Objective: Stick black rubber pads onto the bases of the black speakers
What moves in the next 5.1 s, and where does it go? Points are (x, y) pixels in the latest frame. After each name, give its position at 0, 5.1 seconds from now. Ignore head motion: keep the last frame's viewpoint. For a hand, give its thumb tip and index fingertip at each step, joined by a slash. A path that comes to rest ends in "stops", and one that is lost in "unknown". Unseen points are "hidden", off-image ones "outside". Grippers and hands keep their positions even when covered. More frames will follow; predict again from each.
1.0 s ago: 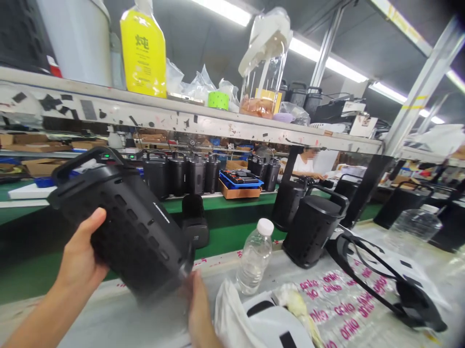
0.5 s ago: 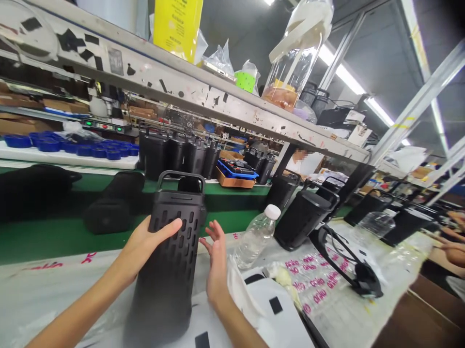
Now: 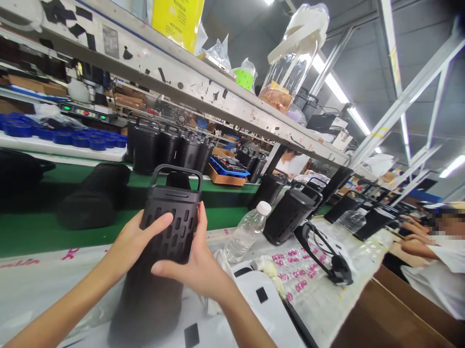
black speaker with handle: (160, 259) (153, 248)
left hand: (174, 211)/(169, 211) (162, 253)/(155, 195)

